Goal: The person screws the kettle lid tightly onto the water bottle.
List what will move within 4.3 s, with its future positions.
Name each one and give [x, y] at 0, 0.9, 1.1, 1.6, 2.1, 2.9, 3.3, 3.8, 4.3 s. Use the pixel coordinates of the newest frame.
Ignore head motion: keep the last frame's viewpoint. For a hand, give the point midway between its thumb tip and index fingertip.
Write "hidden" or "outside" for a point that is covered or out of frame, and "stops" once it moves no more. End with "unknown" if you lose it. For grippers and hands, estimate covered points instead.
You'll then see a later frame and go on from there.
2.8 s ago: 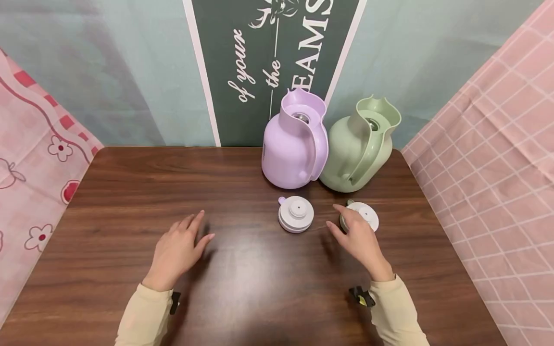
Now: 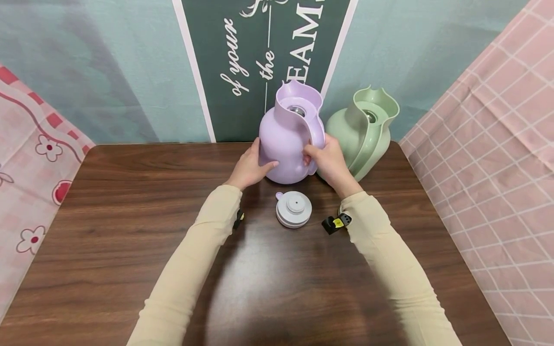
right hand: [312, 149] [309, 150] [310, 152] [312, 161] [313, 166] stops

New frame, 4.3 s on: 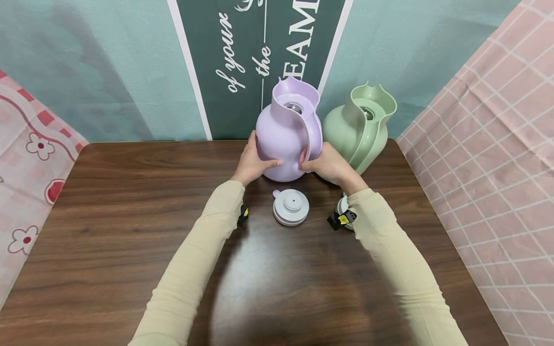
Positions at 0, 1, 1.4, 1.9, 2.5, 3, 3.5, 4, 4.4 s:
purple thermos kettle: [287, 134] [288, 133] [288, 133] [288, 133] [284, 135] [276, 137] [262, 140] [249, 146] [239, 157]
right hand: [307, 165] [305, 165] [305, 163] [304, 164] [301, 167] [292, 170] [279, 177] [264, 187] [252, 203]

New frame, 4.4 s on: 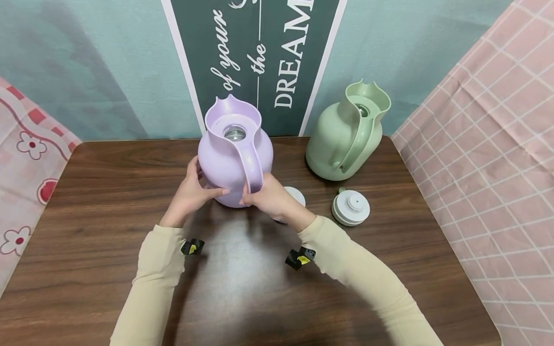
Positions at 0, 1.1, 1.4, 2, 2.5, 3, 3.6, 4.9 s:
purple thermos kettle: [235, 155] [229, 171] stops
left hand: [216, 172] [207, 190] [207, 192] [207, 192] [207, 192] [206, 195] [205, 196] [221, 226]
right hand: [247, 201] [231, 232] [232, 233] [237, 232] [237, 231] [236, 236] [232, 239] [277, 206]

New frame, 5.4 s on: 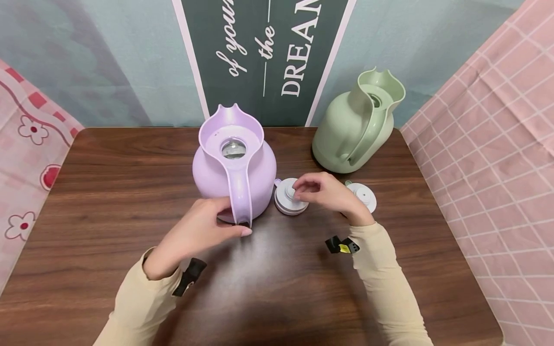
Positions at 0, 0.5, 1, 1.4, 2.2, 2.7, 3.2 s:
right hand: [301, 194] [312, 192] [306, 185] [290, 187] [284, 191] [285, 190] [290, 188]

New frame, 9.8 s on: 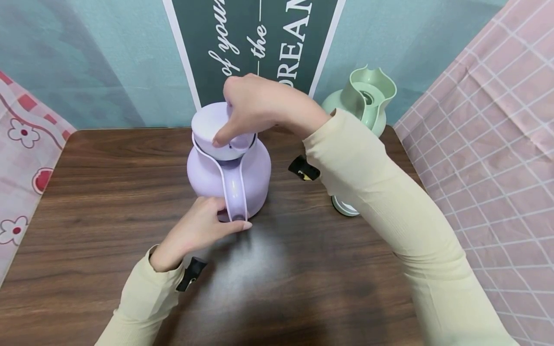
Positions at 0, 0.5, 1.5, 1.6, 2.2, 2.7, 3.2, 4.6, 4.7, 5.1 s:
right hand: [228, 129] [224, 126] [222, 126] [221, 125] [222, 128] [218, 130] [220, 128] [237, 123] [237, 123] [239, 134]

